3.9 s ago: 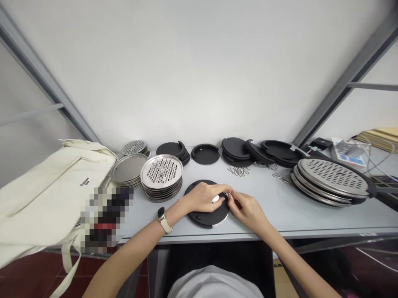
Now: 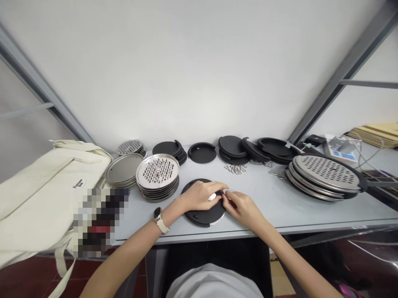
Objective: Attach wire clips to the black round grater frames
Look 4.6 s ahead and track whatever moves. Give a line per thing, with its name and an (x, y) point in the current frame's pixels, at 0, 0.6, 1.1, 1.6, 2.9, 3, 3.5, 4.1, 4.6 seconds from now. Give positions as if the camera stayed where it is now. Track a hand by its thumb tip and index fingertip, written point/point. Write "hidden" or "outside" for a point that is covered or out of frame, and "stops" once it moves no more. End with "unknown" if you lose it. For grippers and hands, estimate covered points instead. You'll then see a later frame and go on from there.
right hand: (225, 198)/(229, 206) (226, 197)/(227, 203) (224, 199)/(227, 206) (226, 192)/(226, 203) (225, 195)/(228, 205) (225, 195)/(228, 205) (225, 196)/(229, 206) (224, 194)/(223, 197) (225, 194)/(225, 201)

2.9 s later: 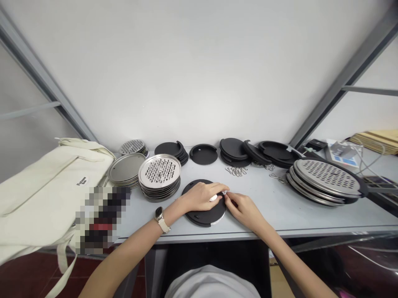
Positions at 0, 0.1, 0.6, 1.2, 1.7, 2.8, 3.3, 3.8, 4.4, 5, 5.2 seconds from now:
right hand: (226, 197)/(228, 206) (226, 197)/(228, 206) (225, 198)/(229, 207) (225, 195)/(223, 198) (226, 196)/(225, 203) (226, 197)/(228, 207) stops

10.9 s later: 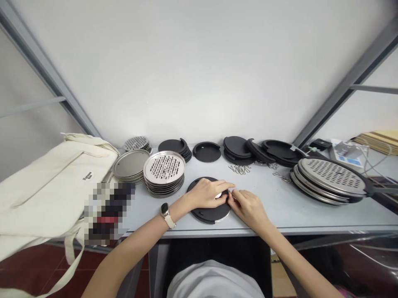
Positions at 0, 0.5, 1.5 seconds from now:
left hand: (226, 195)/(235, 185) (226, 194)/(235, 184) (226, 194)/(222, 190)

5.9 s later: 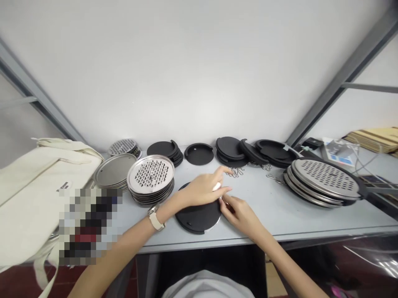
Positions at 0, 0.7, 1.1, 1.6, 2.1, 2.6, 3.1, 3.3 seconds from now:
left hand: (248, 198)/(254, 193) (218, 202)/(218, 191) (219, 201)/(221, 196) (218, 201)/(226, 192) (218, 201)/(227, 192) (218, 201)/(226, 193) (218, 202)/(225, 193) (218, 198)/(224, 194)

